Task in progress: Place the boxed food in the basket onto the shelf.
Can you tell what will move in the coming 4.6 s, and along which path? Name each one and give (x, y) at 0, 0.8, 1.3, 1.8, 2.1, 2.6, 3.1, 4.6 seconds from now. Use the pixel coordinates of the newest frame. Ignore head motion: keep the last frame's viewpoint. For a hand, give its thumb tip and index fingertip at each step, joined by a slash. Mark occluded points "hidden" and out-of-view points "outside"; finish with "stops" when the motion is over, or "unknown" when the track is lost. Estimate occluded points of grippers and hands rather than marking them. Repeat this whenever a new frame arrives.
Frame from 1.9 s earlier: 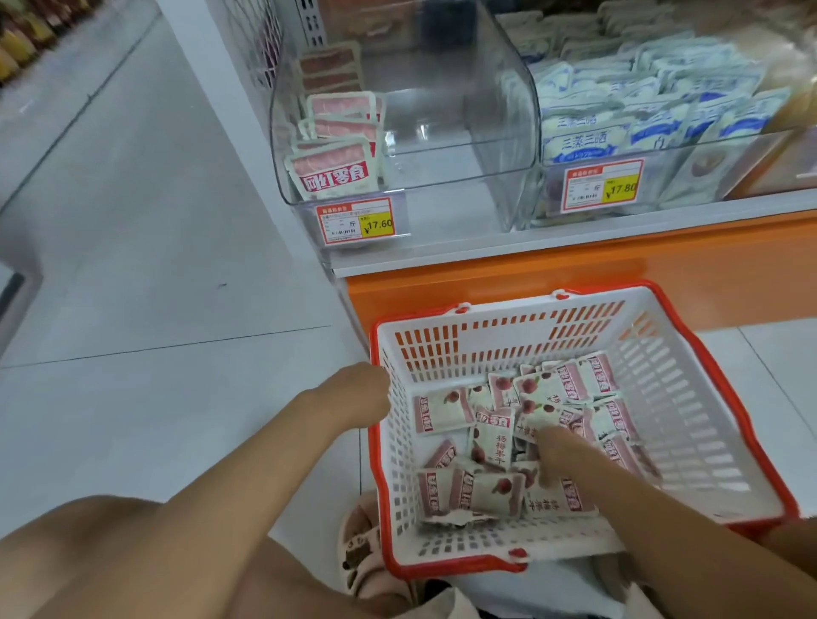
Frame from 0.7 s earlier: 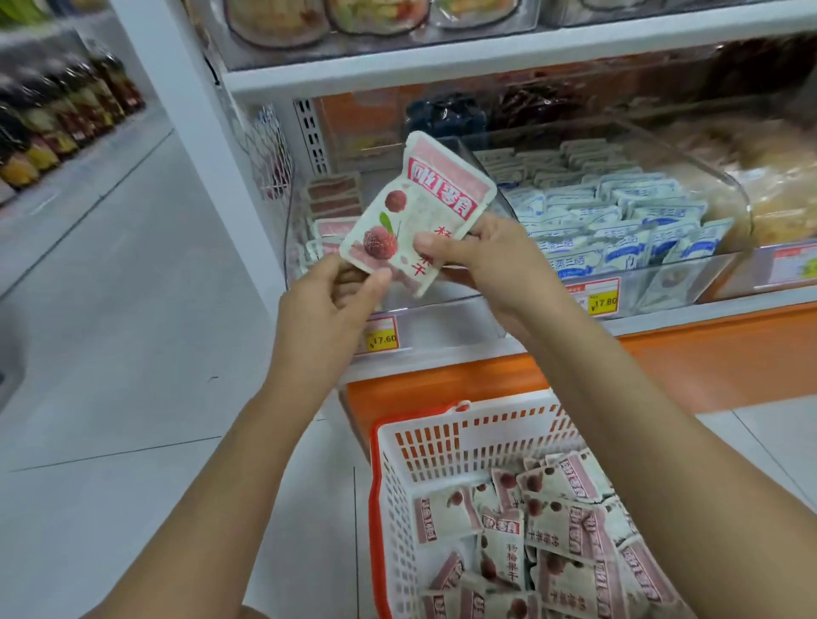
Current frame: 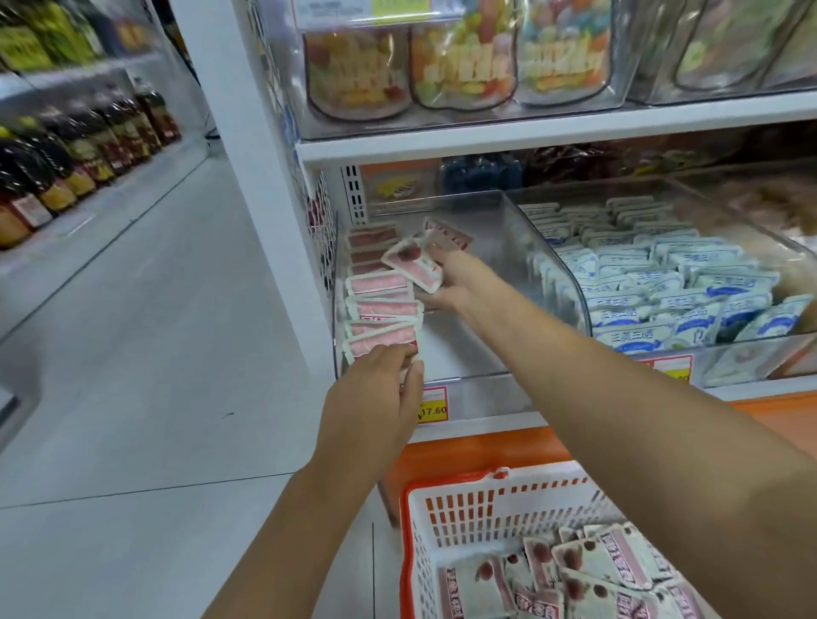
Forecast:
pink and white bayberry snack packet: (425, 255) (427, 255) (423, 235) stops
left hand: (418, 357)/(417, 342) (421, 355)/(422, 346) (420, 356)/(419, 363) (426, 365)/(424, 351) (427, 369)/(421, 354) (437, 362)/(418, 348) (443, 382)/(434, 368) (461, 437)/(460, 429)
right hand: (420, 246)/(415, 248) (444, 262)/(467, 251) (388, 270)/(377, 263) (384, 275)/(368, 278) (378, 279)/(368, 277) (355, 267)/(355, 269) (422, 257)/(420, 254) (527, 520)/(545, 511)

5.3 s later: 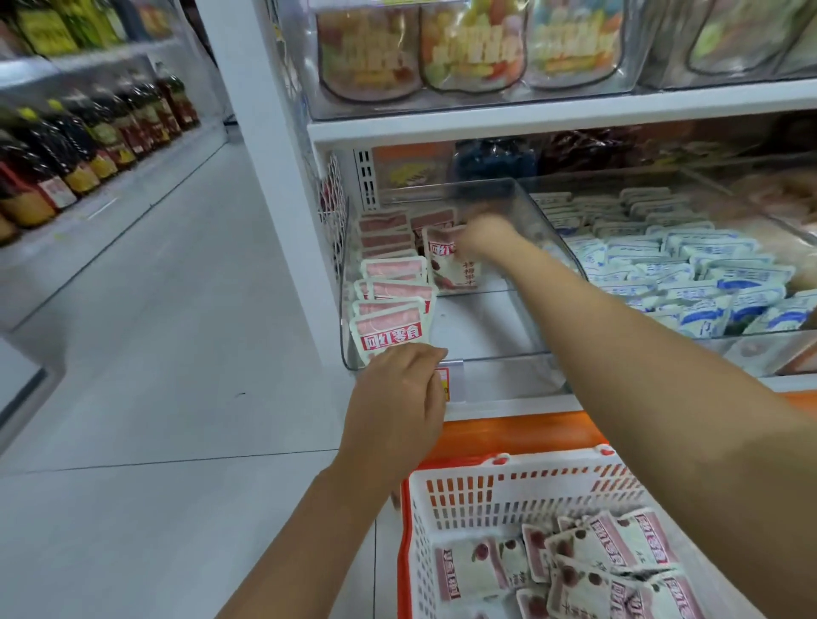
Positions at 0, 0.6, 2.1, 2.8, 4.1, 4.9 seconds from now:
pink and white bayberry snack packet: (451, 258) (438, 250) (438, 239) stops
pink and white bayberry snack packet: (591, 593) (591, 593) (528, 499) (458, 255) (460, 288) (460, 288)
pink and white bayberry snack packet: outside outside outside hidden outside (530, 504)
left hand: (435, 377)/(438, 356) (440, 365)/(446, 351) (462, 411)/(463, 395) (430, 362)/(437, 341) (423, 573)/(424, 600) (466, 428)/(464, 438)
right hand: (454, 232)/(464, 228) (455, 236)/(461, 235) (549, 466)/(531, 457) (457, 218)/(453, 219) outside (546, 476)/(569, 486)

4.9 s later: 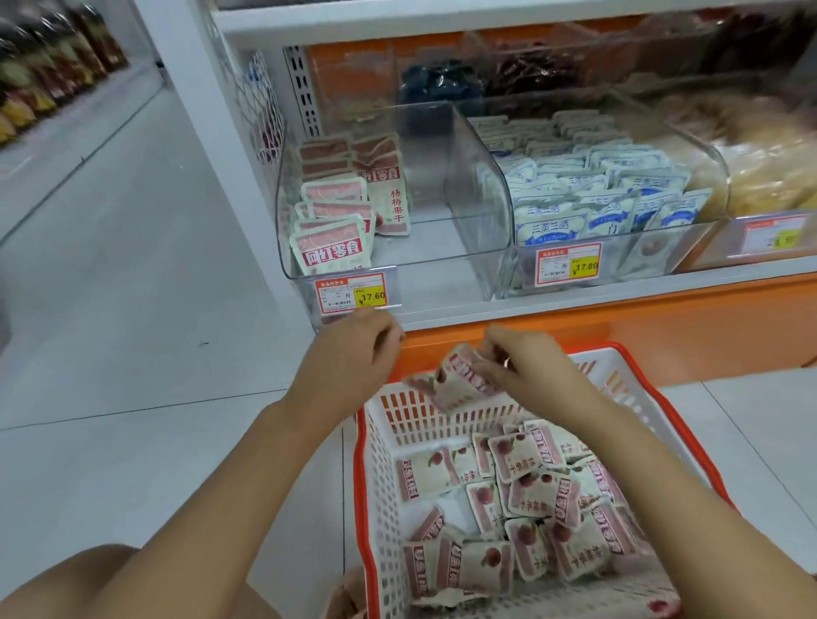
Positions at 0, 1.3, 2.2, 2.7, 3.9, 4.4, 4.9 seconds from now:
pink and white bayberry snack packet: (453, 379) (371, 167) (385, 219) (393, 217) stops
pink and white bayberry snack packet: (545, 496) (545, 496) (545, 496) (545, 496) (460, 342) (442, 214) (398, 145)
left hand: (399, 324)/(400, 336) (370, 262)/(362, 237) (355, 278)/(363, 266) (401, 452)/(385, 473) (397, 300)/(401, 303) (370, 275)/(376, 256) (365, 271)/(377, 249)
right hand: (473, 363)/(491, 368) (382, 177)/(374, 166) (383, 211)/(375, 199) (512, 451)/(525, 463) (479, 363)/(485, 344) (467, 242)/(467, 221) (422, 181)/(435, 159)

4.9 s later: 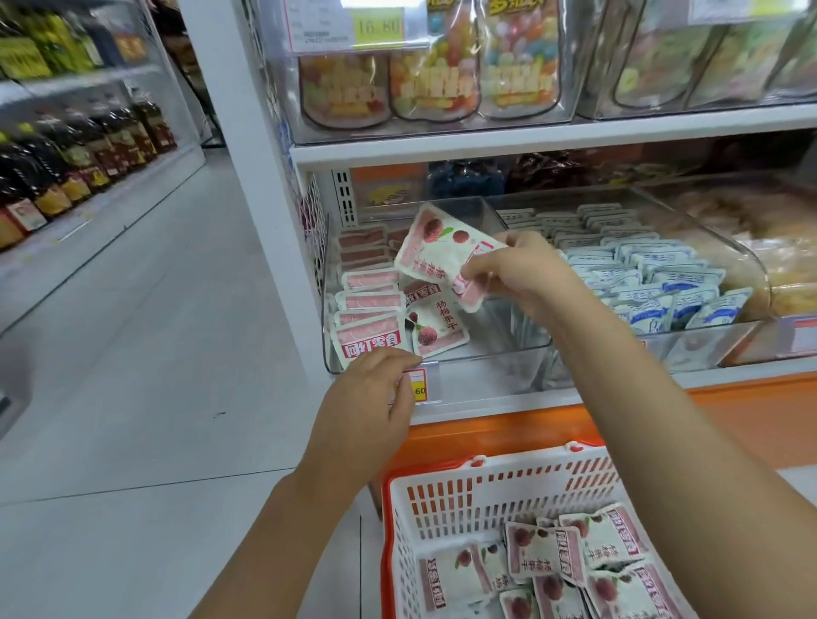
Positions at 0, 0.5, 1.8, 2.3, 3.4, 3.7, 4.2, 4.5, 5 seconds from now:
pink and white bayberry snack packet: (434, 319) (434, 319) (434, 319) (407, 263) stops
pink and white bayberry snack packet: (449, 255) (433, 318) (429, 305) (423, 304) (424, 287) (426, 301) (435, 308) stops
left hand: (409, 369)/(420, 344) (409, 364)/(416, 340) (416, 360)/(407, 334) (414, 360)/(407, 334) (427, 364)/(404, 360) (423, 355)/(403, 362) (452, 539)/(444, 549) (421, 580)/(404, 598) (423, 580)/(408, 591)
right hand: (463, 279)/(475, 258) (425, 308)/(410, 283) (422, 340)/(444, 291) (427, 325)/(417, 245) (405, 320)/(398, 323) (424, 311)/(405, 293) (545, 540)/(553, 551) outside outside

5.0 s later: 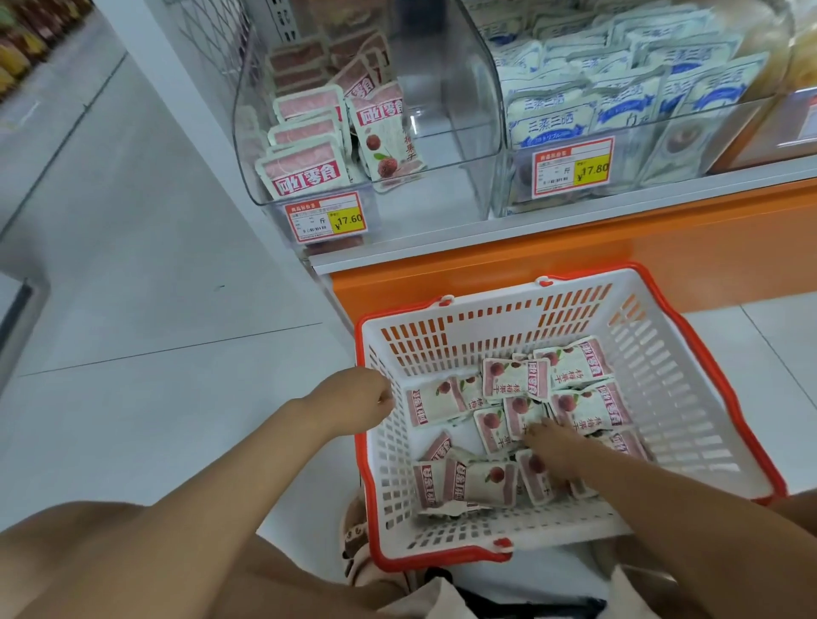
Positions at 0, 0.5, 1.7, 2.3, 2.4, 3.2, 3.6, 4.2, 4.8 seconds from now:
pink and white bayberry snack packet: (537, 475) (485, 388) (406, 138) (401, 153) (396, 140) stops
pink and white bayberry snack packet: (516, 378) (516, 378) (516, 378) (516, 378) (516, 378) (511, 380) (474, 365) (423, 168) (397, 150)
left hand: (389, 395)/(378, 405) (449, 339)/(436, 333) (343, 188)/(351, 158) (382, 257)/(394, 234) (383, 255)/(395, 236) (368, 356)/(373, 369) (391, 357)/(394, 345) (404, 195)/(411, 188) (346, 105)/(351, 83)
right hand: (552, 458)/(521, 430) (455, 374)/(461, 370) (397, 124)/(404, 109) (385, 99)/(396, 83) (366, 101)/(380, 123) (510, 388)/(535, 402) (490, 366)/(491, 361) (398, 174)/(395, 133) (372, 136)/(416, 99)

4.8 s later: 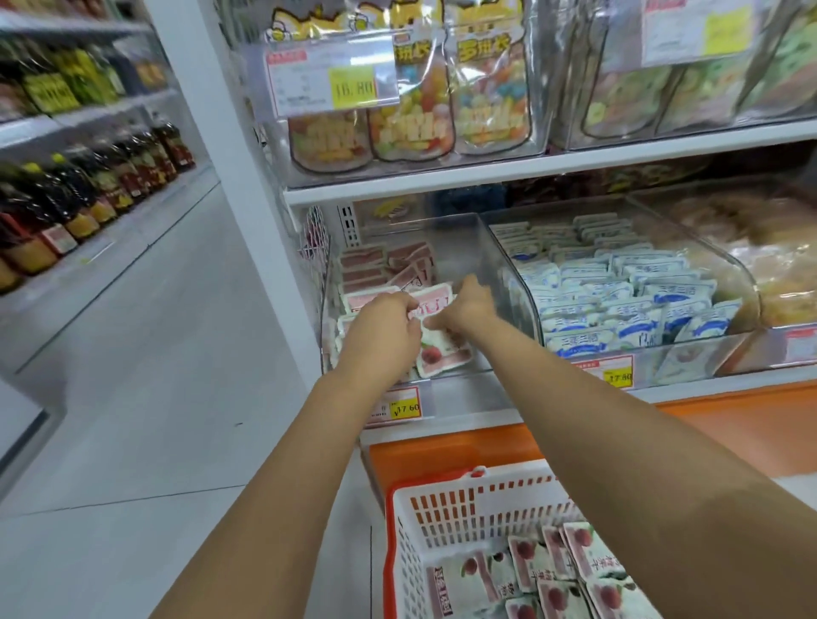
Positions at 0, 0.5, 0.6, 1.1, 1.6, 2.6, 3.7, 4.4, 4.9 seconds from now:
pink and white bayberry snack packet: (427, 309) (427, 309) (427, 309) (426, 301) (422, 303) (424, 304) (435, 287) stops
pink and white bayberry snack packet: (438, 332) (440, 349) (444, 350) (448, 343) (446, 344) (443, 353) (429, 320) stops
left hand: (412, 315)/(414, 295) (392, 280)/(394, 282) (397, 269)/(389, 273) (408, 266)/(409, 257) (406, 255)/(409, 263) (415, 288)/(413, 276) (422, 331)/(420, 276) (417, 330)/(416, 278) (423, 339)/(430, 258)
right hand: (421, 324)/(456, 295) (406, 347)/(436, 314) (411, 349)/(440, 312) (429, 345)/(449, 303) (425, 342)/(448, 300) (427, 356)/(460, 334) (442, 335)/(426, 298) (451, 264)/(424, 282) (449, 257)/(416, 275)

